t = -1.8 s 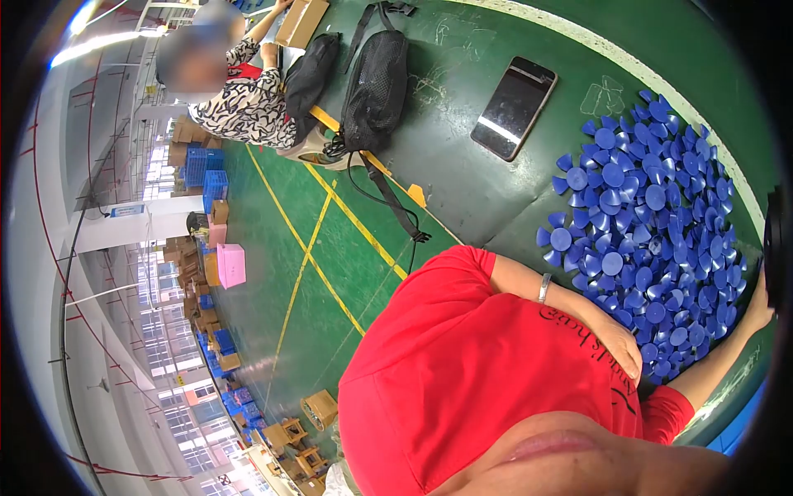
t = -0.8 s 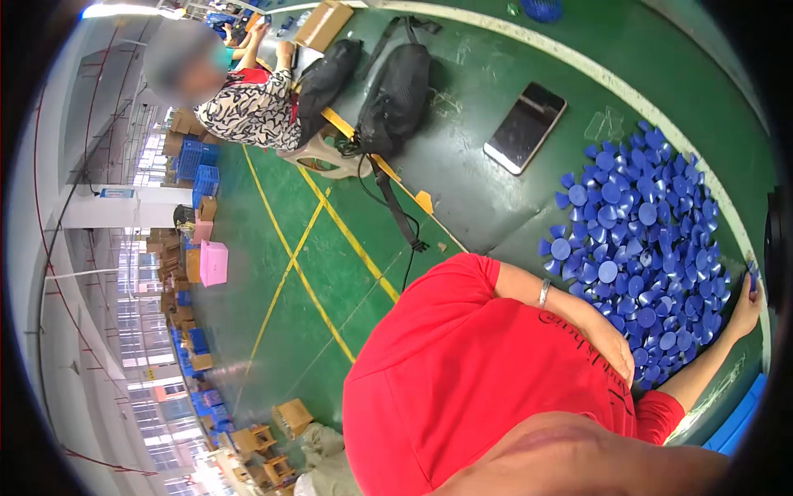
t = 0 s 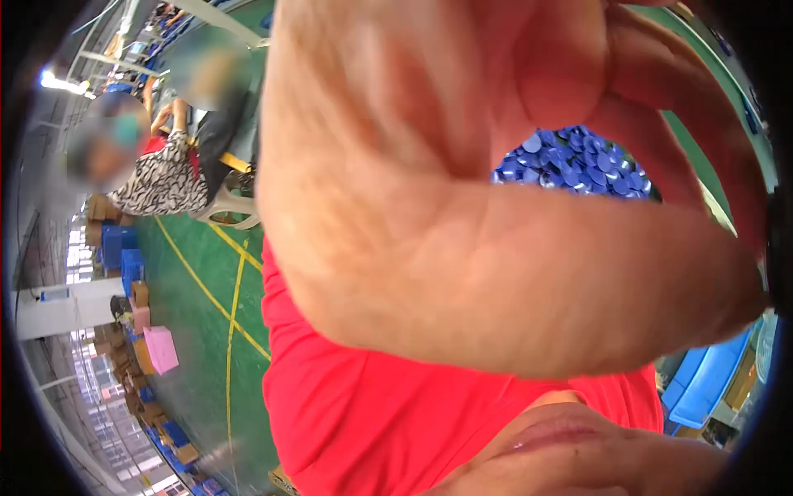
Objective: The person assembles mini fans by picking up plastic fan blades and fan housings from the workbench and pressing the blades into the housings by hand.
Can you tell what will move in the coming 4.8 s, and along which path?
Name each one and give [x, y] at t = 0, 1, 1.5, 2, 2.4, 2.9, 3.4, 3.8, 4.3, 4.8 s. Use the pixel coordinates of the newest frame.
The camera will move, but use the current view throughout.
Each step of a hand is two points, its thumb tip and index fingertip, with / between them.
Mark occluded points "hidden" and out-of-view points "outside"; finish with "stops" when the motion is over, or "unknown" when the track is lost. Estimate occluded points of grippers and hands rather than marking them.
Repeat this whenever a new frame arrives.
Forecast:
blue round fan housing: outside outside outside outside [562, 32] [643, 108] [609, 140] [611, 155] [591, 161] [590, 135]
blue plastic fan blade: hidden hidden [669, 161] [667, 163] [670, 163] [587, 116] [565, 138] [568, 153] [555, 162] [581, 138]
right hand: [661, 161]/[673, 168] [664, 165]/[675, 166] [661, 164]/[672, 167] [663, 167]/[675, 168] [666, 165]/[676, 167] [595, 143]/[613, 121] [561, 177]/[573, 151] [560, 182]/[570, 161] [551, 178]/[583, 159] [572, 151]/[598, 141]

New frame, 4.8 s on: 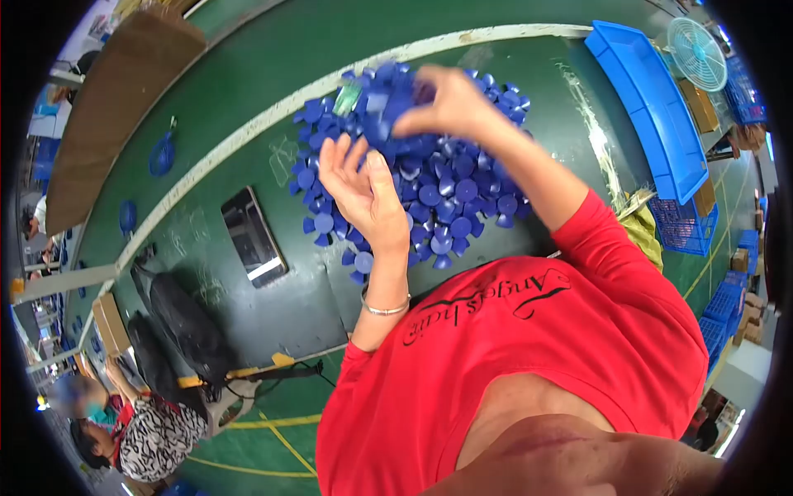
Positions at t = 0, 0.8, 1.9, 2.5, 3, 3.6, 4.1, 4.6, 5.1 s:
blue round fan housing: [396, 109] [563, 2] [563, 2] [563, 2] [563, 2] [563, 2] [563, 2] hidden hidden
blue round fan housing: [162, 154] [162, 154] [162, 154] [162, 154] [162, 154] [162, 154] [299, 46] [307, 36] [389, 130]
blue plastic fan blade: hidden hidden [511, 78] [488, 51] [492, 52] [482, 42] [471, 48] [469, 42] [409, 122]
left hand: [373, 157]/[331, 142] [443, 166]/[447, 161] [440, 178]/[446, 174] [444, 174]/[446, 172] [444, 174]/[447, 170] [451, 167]/[454, 161] [281, 50]/[264, 57] [316, 60]/[311, 45] [372, 130]/[383, 124]
right hand: [400, 130]/[412, 95] [478, 106]/[473, 88] [514, 83]/[510, 70] [492, 45]/[486, 41] [501, 46]/[490, 42] [489, 48]/[481, 40] [474, 55]/[468, 46] [475, 51]/[469, 40] [426, 130]/[410, 104]

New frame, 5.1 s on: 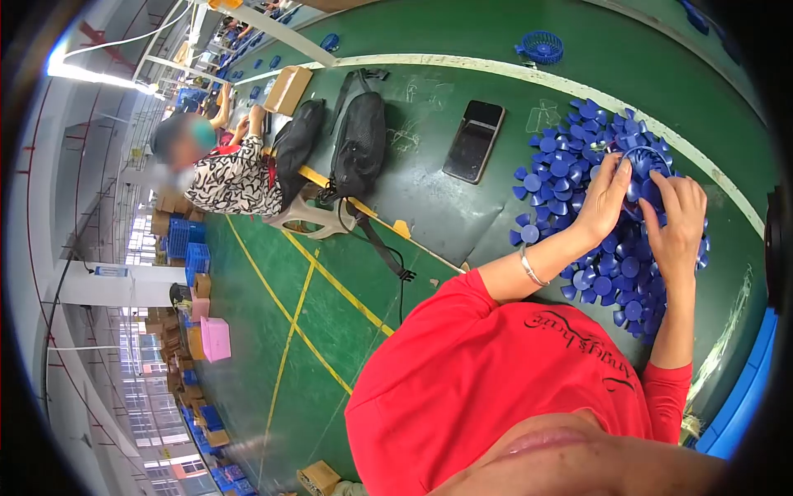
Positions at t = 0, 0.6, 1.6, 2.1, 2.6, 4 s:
blue round fan housing: [642, 171] [668, 193] [662, 198] [672, 185] hidden hidden
blue round fan housing: [541, 47] [541, 47] [541, 47] [541, 47] [541, 47] [670, 126]
blue plastic fan blade: [647, 184] [669, 192] [661, 198] [669, 186] hidden hidden
left hand: [624, 163]/[630, 168] [667, 198]/[659, 167] [662, 206]/[656, 177] [667, 201]/[654, 152] [670, 247]/[676, 243] [647, 109]/[645, 116]
right hand: [650, 200]/[657, 173] [661, 208]/[679, 169] [657, 212]/[675, 183] [666, 202]/[683, 177] [713, 225]/[721, 211] [696, 186]/[705, 164]

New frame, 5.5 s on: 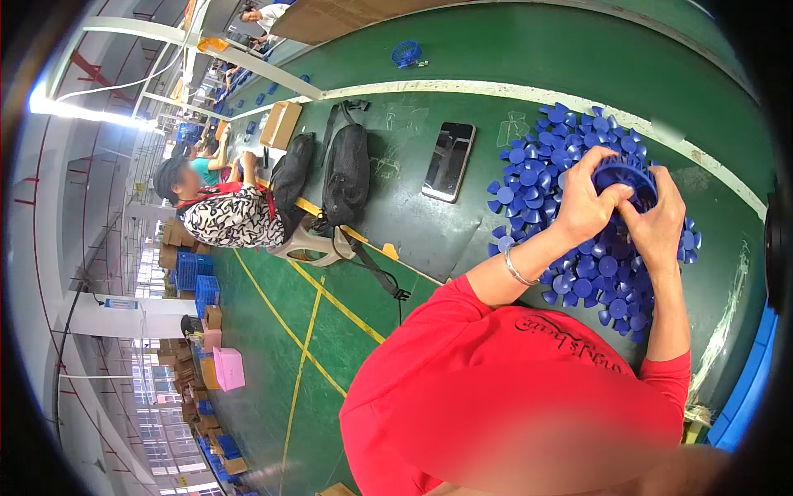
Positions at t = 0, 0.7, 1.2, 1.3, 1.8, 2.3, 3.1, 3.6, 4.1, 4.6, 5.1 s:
blue round fan housing: [623, 187] [698, 112] stops
blue round fan housing: [405, 53] [405, 53] [405, 53] [405, 53] [405, 53] [405, 53] [405, 53] [405, 53] [554, 57] [650, 150] [618, 171]
blue plastic fan blade: hidden hidden hidden hidden hidden hidden hidden [693, 221] [698, 202] [660, 160] [630, 171]
left hand: [624, 195]/[617, 165] [635, 384]/[637, 390] [641, 369]/[642, 378] [641, 369]/[643, 378] [636, 373]/[641, 380] [650, 356]/[656, 365] [648, 357]/[654, 365] [634, 146]/[635, 140] [533, 56]/[536, 62] [635, 129]/[631, 124] [632, 178]/[621, 154]
right hand: [624, 191]/[646, 172] [702, 172]/[700, 162] [691, 172]/[691, 165] [691, 172]/[690, 165] [691, 172]/[690, 165] [710, 178]/[704, 167] [691, 234]/[692, 211] [693, 232]/[698, 208] [698, 215]/[703, 202] [658, 169]/[666, 147] [633, 186]/[649, 148]

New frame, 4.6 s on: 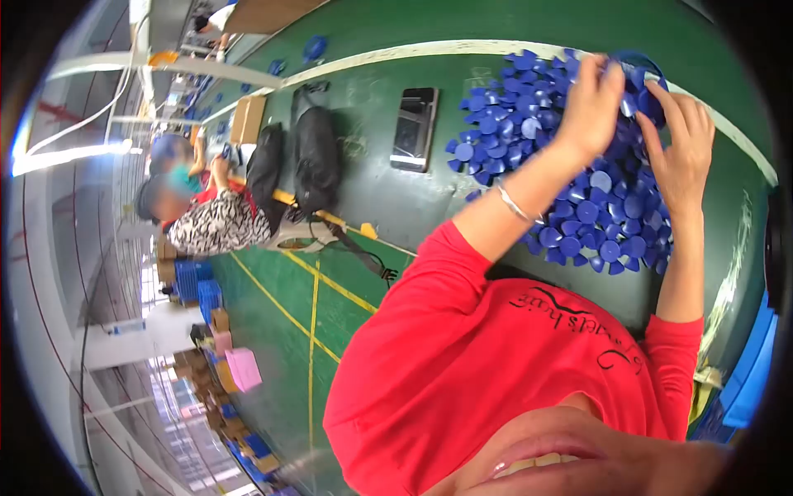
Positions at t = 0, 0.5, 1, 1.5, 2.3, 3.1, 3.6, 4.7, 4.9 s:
blue round fan housing: [632, 87] [601, 117] [611, 118] hidden hidden hidden hidden hidden hidden
blue plastic fan blade: [647, 102] [612, 116] [615, 120] hidden hidden hidden hidden hidden hidden
left hand: [612, 68]/[608, 65] [616, 125]/[600, 98] [618, 134]/[592, 84] [640, 342]/[638, 345] [612, 360]/[615, 363] [630, 357]/[638, 357] [647, 342]/[651, 345] unknown
right hand: [646, 113]/[652, 87] [618, 133]/[632, 89] [622, 120]/[641, 97] [655, 144]/[653, 124] [476, 258]/[498, 253] [511, 240]/[518, 238] [576, 175]/[576, 163] unknown

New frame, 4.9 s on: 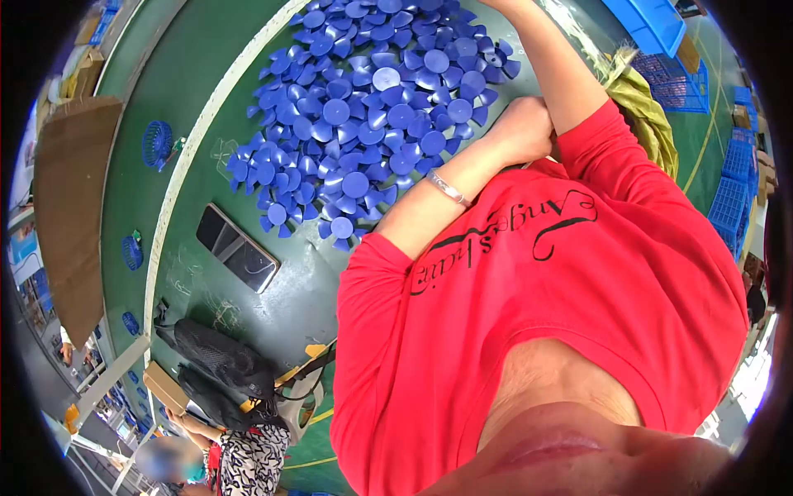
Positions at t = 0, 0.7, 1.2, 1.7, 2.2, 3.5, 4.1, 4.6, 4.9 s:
blue round fan housing: [156, 144] [156, 144] [156, 144] [186, 69] [289, 37] outside outside hidden hidden
blue round fan housing: [131, 250] [131, 250] [131, 250] [131, 250] [131, 250] [131, 250] [131, 250] [187, 82] [194, 64]
blue plastic fan blade: hidden outside outside outside [309, 23] outside outside hidden hidden
left hand: [558, 140]/[563, 130] [559, 140]/[567, 124] [204, 54]/[194, 50] [185, 86]/[187, 86] [260, 61]/[268, 49] [323, 43]/[264, 47] [288, 54]/[279, 46] [180, 88]/[193, 113] [187, 83]/[194, 82]
right hand: outside [383, 11]/outside outside outside [331, 26]/outside outside outside outside outside

